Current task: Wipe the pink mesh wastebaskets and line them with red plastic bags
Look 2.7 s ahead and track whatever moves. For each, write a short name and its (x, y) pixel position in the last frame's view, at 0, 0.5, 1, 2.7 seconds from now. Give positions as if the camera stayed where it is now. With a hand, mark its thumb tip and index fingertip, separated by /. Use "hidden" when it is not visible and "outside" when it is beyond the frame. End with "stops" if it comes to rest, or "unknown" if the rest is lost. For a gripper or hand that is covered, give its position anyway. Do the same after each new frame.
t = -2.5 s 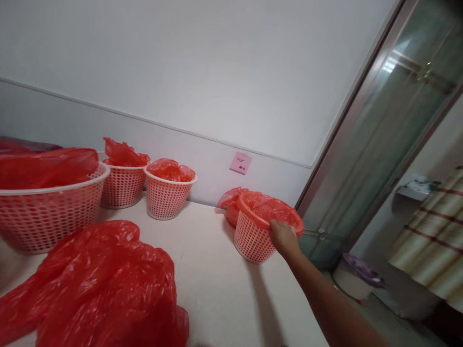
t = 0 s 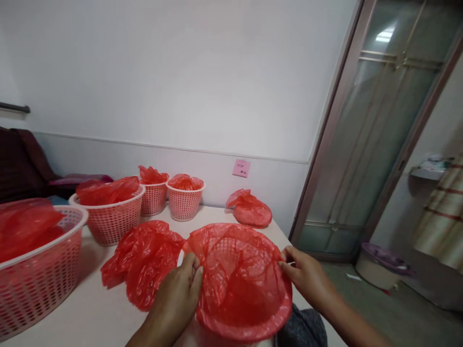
red plastic liner bag: (239, 280) (238, 277) (241, 276) (259, 266)
left hand: (198, 265)/(196, 275) (199, 253)/(195, 241) (214, 238)/(209, 236) (231, 216)/(235, 209)
right hand: (281, 262)/(287, 266) (277, 252)/(282, 257) (274, 260)/(275, 259) (276, 244)/(278, 247)

